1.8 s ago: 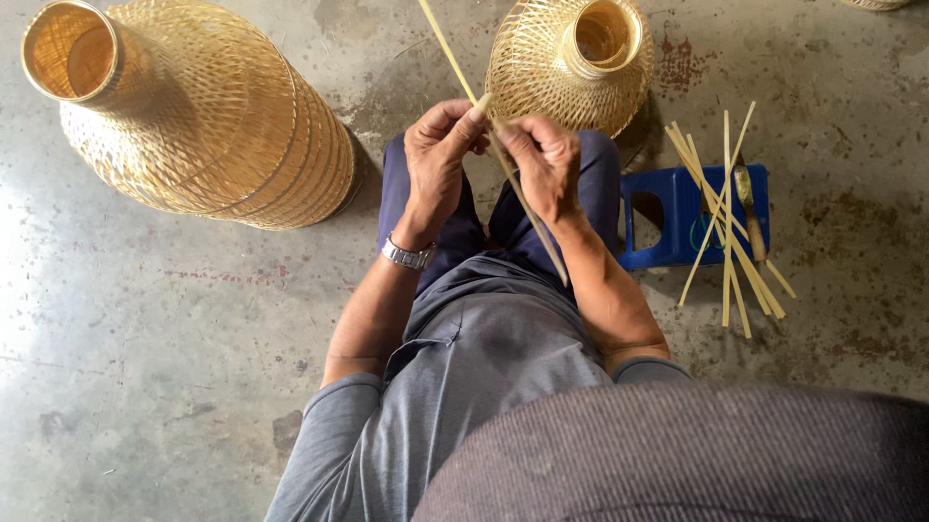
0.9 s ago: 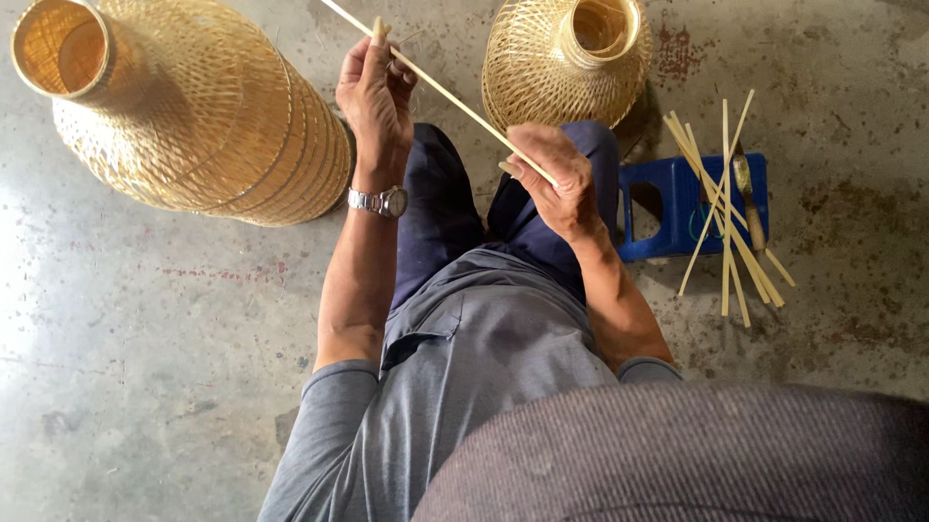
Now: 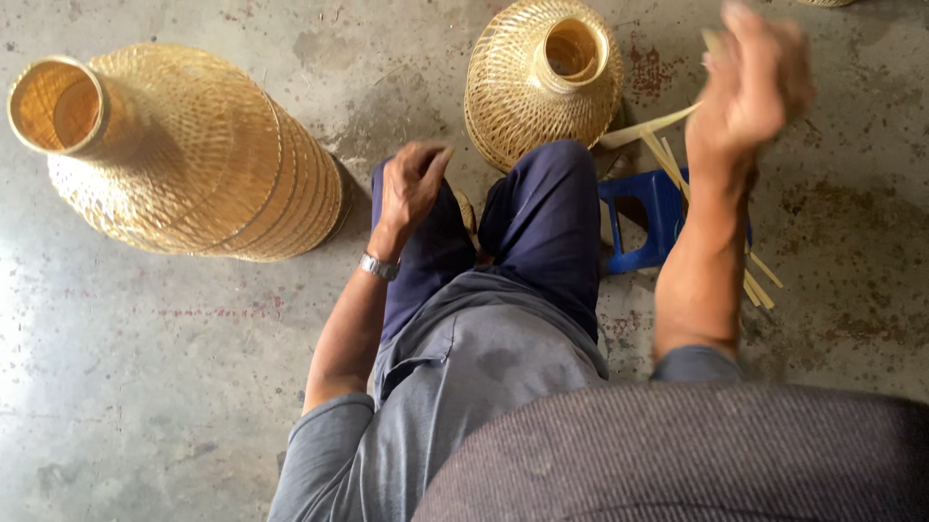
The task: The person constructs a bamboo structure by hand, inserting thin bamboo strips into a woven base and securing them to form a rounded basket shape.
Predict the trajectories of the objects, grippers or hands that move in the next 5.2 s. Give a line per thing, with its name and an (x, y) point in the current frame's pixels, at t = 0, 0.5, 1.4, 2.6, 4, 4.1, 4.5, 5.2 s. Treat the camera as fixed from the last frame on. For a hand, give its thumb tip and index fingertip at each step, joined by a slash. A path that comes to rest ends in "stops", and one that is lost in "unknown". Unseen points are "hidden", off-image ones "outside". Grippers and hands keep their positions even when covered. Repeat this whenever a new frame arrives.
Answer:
woven bamboo basket with narrow neck: (546, 81) (545, 75) (566, 32) (509, 131) (471, 64) (473, 66) (478, 94) (481, 121)
thin bamboo strip: (660, 122) (653, 90) (641, 42) (652, 198) (597, 209) (588, 210) hidden hidden
left hand: (447, 155)/(442, 149) (441, 191)/(434, 184) (422, 158)/(401, 129) (356, 99)/(361, 68) (341, 135)/(347, 117) (341, 139)/(349, 124) (299, 120)/(307, 69) (342, 107)/(344, 84)
right hand: (730, 38)/(722, 10) (545, 88)/(560, 74) (638, 34)/(644, 63) (610, 95)/(619, 121) (566, 115)/(576, 133) (565, 118)/(563, 133) (564, 154)/(569, 162) (546, 214)/(559, 222)

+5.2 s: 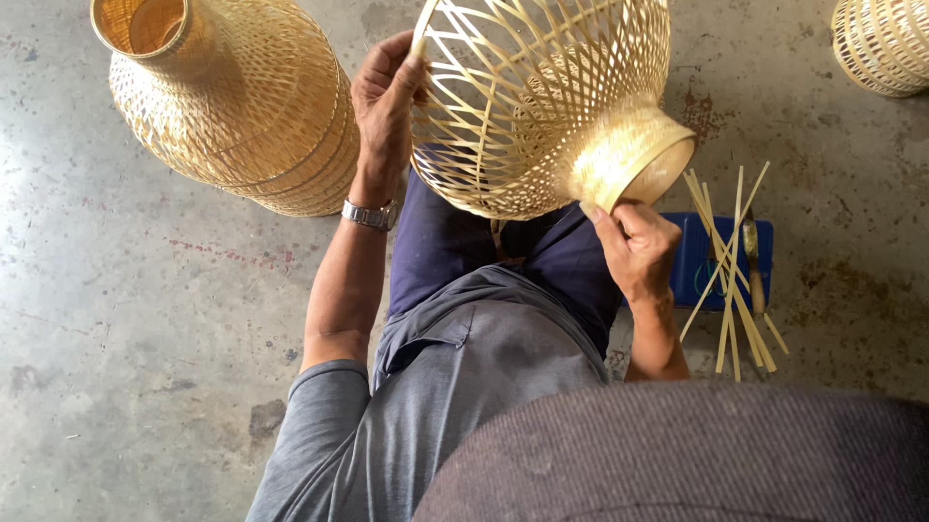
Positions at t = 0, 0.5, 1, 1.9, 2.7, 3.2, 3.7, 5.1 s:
woven bamboo basket with narrow neck: (543, 104) (544, 121) (545, 120) (546, 119) (543, 121) (548, 128) (551, 110) (557, 60)
left hand: (417, 59)/(422, 38) (434, 87)/(439, 53) (433, 97)/(435, 55) (424, 110)/(431, 64) (431, 105)/(430, 66) (420, 114)/(427, 82) (416, 117)/(420, 86) (392, 86)/(409, 82)
right hand: (591, 205)/(601, 215) (607, 215)/(614, 214) (609, 217)/(615, 214) (616, 216)/(621, 214) (614, 217)/(619, 214) (606, 215)/(616, 212) (602, 218)/(610, 206) (592, 177)/(600, 182)

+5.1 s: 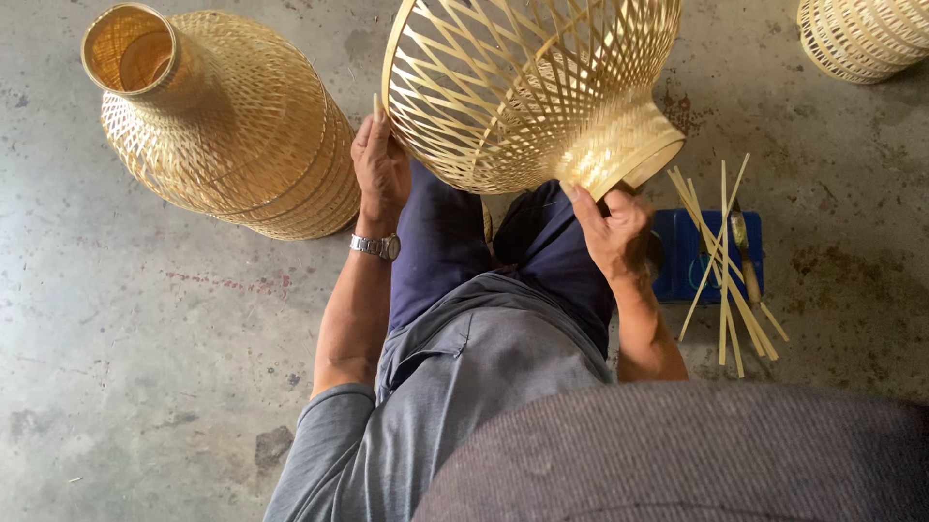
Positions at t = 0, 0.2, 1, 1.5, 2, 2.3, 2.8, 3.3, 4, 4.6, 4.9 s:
woven bamboo basket with narrow neck: (533, 81) (544, 92) (534, 68) (574, 71) (542, 74) (537, 69) (535, 62) (541, 75) (530, 73) stops
thin bamboo strip: hidden hidden (632, 184) (605, 210) (576, 236) (597, 222) (637, 196) hidden hidden hidden hidden
left hand: (378, 112)/(394, 107) (374, 99)/(397, 79) (384, 111)/(399, 105) (392, 76)/(398, 41) (385, 75)/(402, 72) (381, 86)/(394, 76) (384, 103)/(398, 92) (374, 63)/(407, 45) (382, 91)/(396, 79) (380, 101)/(397, 85) (387, 101)/(403, 82)
right hand: (574, 189)/(582, 193) (581, 182)/(605, 203) (588, 177)/(600, 191) (595, 180)/(612, 194) (570, 199)/(584, 203) (561, 209)/(577, 206) (588, 173)/(593, 173) (591, 181)/(598, 187) (578, 193)/(589, 197) (566, 192)/(584, 204) (595, 156)/(608, 170)

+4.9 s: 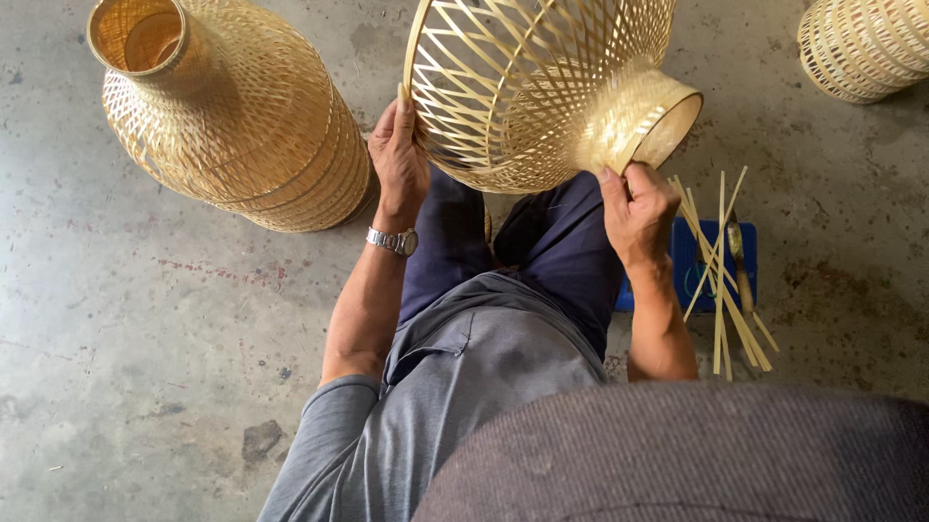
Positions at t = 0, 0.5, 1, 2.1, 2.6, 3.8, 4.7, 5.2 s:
woven bamboo basket with narrow neck: (543, 81) (546, 84) (547, 146) (546, 158) stops
left hand: (400, 105)/(416, 87) (392, 98)/(403, 82) (461, 65)/(442, 36) (485, 98)/(459, 36) (474, 94)/(453, 31) (490, 105)/(471, 43) (496, 112)/(469, 47) (503, 120)/(463, 45)
right hand: (602, 165)/(614, 179) (592, 176)/(610, 191) (527, 284)/(549, 272) (617, 246)/(612, 216) (538, 187)/(534, 136) (541, 163)/(554, 128) (519, 177)/(520, 133) (592, 174)/(588, 118)

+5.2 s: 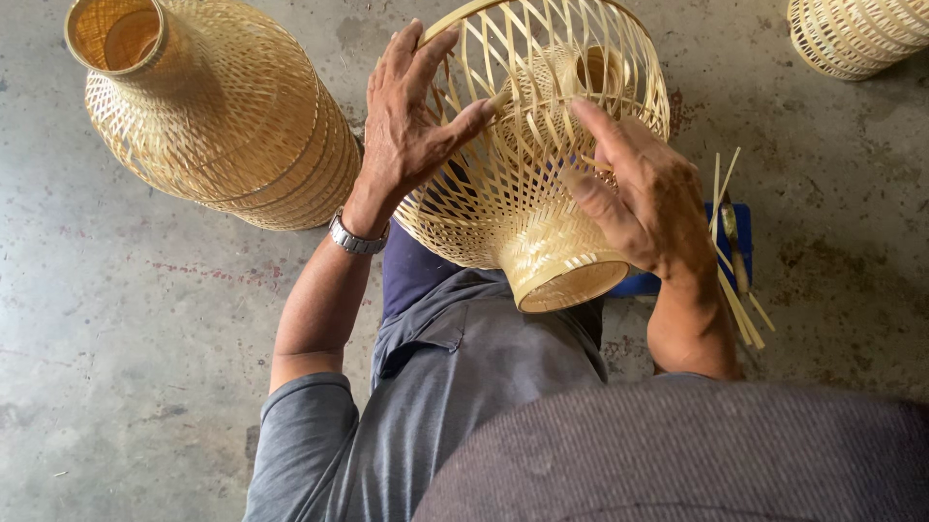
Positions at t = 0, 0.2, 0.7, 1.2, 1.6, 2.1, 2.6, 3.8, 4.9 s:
left hand: (490, 111)/(447, 33) (470, 96)/(446, 30) (471, 126)/(444, 29) (470, 127)/(442, 30) (468, 123)/(436, 24) (464, 137)/(432, 22) (464, 136)/(433, 22) (473, 107)/(439, 15) (478, 112)/(442, 20)
right hand: (582, 168)/(578, 108) (595, 162)/(579, 145) (557, 182)/(560, 174) (563, 175)/(563, 167) (555, 168)/(558, 168) (556, 170)/(557, 171) (553, 170)/(559, 168) (547, 164)/(553, 163) (513, 161)/(522, 146)

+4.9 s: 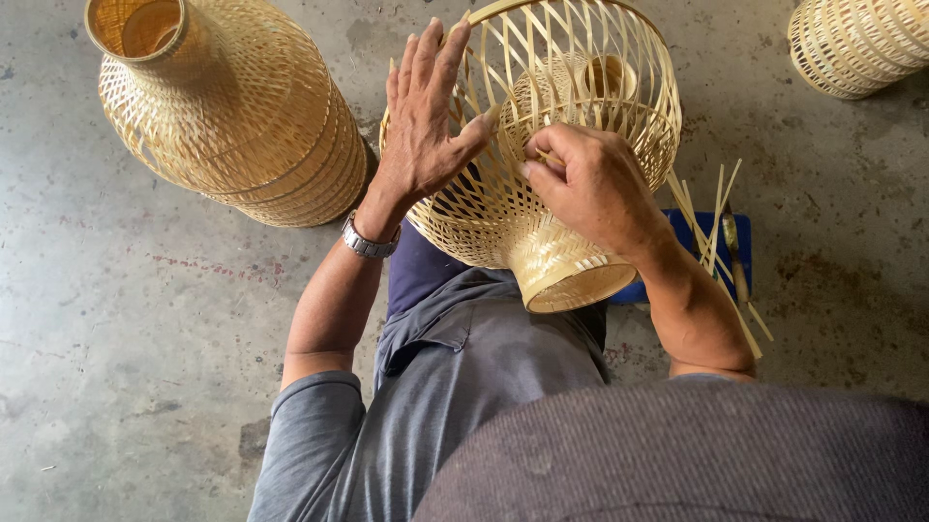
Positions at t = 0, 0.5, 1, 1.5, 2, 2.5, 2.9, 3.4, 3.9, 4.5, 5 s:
right hand: (526, 167)/(535, 152) (532, 156)/(538, 153) (534, 155)/(539, 163) (526, 165)/(534, 158) (526, 161)/(528, 147) (527, 171)/(511, 138) (526, 168)/(516, 135) stops

